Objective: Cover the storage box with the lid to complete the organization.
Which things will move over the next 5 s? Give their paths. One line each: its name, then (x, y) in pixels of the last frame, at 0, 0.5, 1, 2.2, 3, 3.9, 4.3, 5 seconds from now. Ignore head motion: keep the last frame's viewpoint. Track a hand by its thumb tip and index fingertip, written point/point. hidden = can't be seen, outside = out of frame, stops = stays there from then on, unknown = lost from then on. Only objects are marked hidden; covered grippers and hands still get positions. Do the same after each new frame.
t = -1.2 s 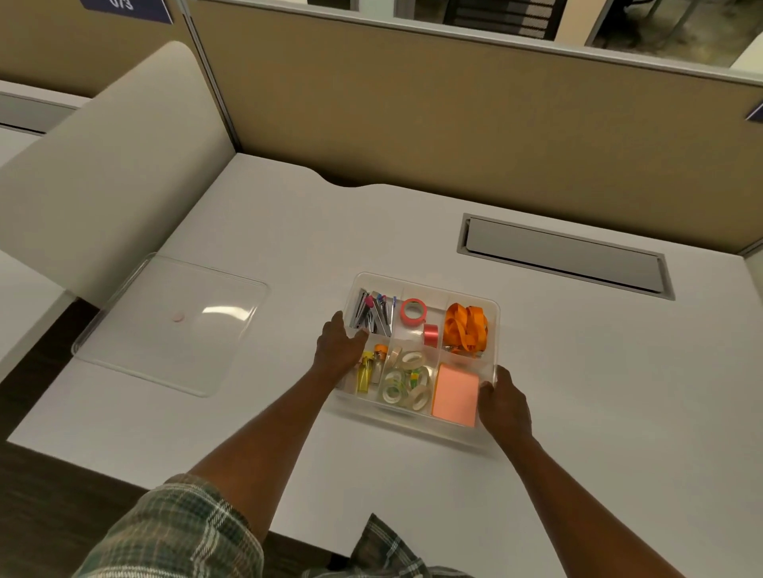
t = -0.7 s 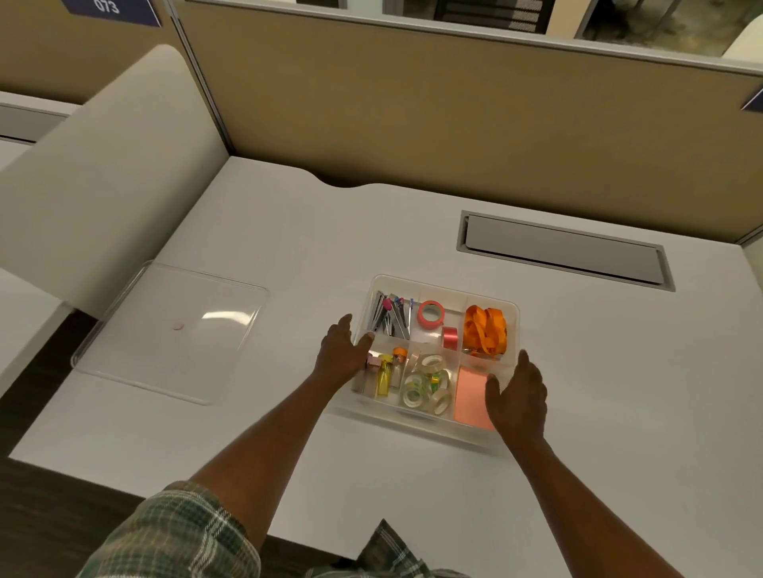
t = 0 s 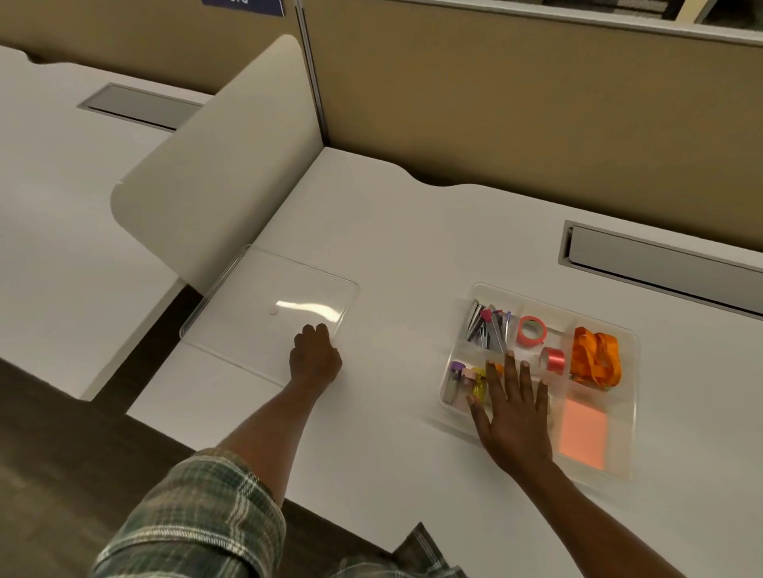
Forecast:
clear plastic lid: (273, 313) (297, 322) (566, 220) (573, 378) (562, 354) stops
left hand: (327, 349)/(323, 339) (343, 356)/(343, 344) (495, 271)/(486, 266) (457, 352)/(459, 338) (471, 289)/(465, 274) (499, 293)/(492, 282) (483, 283)/(475, 292) (519, 302)/(515, 293)
right hand: (477, 397)/(494, 363) (478, 398)/(494, 362) (546, 365)/(577, 326) (646, 421)/(635, 410) (645, 346)/(644, 340) (632, 319)/(619, 329) (629, 318)/(617, 340) (583, 321)/(585, 307)

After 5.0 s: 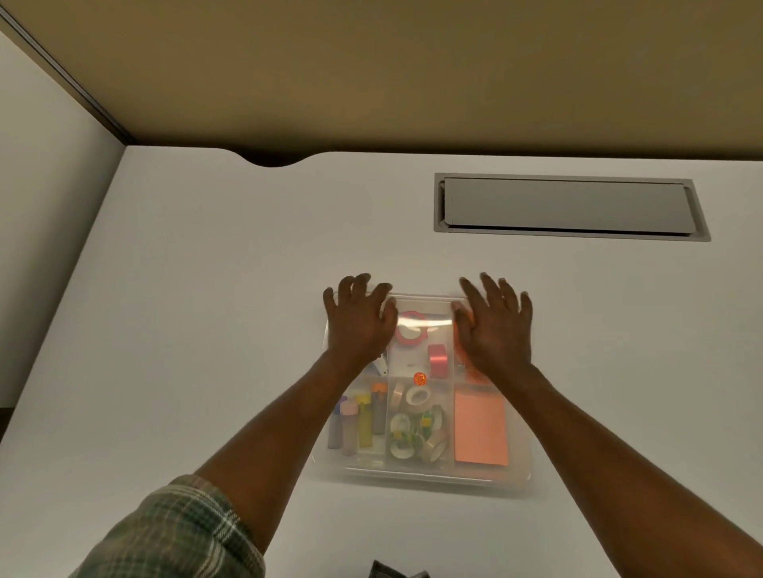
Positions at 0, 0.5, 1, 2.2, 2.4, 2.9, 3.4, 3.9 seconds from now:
clear compartment storage box with stationery: (420, 390) (420, 390) (420, 390) (420, 390) (420, 390) (418, 405) (316, 393) (208, 377)
clear plastic lid: (420, 380) (420, 380) (420, 396) (420, 394) (420, 394) (417, 399) (306, 386) (191, 369)
left hand: (388, 303)/(386, 289) (406, 315)/(387, 270) (391, 426)/(350, 363) (371, 433)/(344, 373) (373, 432)/(344, 371) (371, 435)/(341, 375) (306, 445)/(266, 396) (192, 421)/(156, 377)
right hand: (460, 308)/(463, 284) (441, 322)/(457, 278) (462, 418)/(496, 366) (457, 437)/(491, 380) (456, 436)/(491, 380) (475, 429)/(527, 384) (358, 419)/(407, 358) (258, 417)/(291, 336)

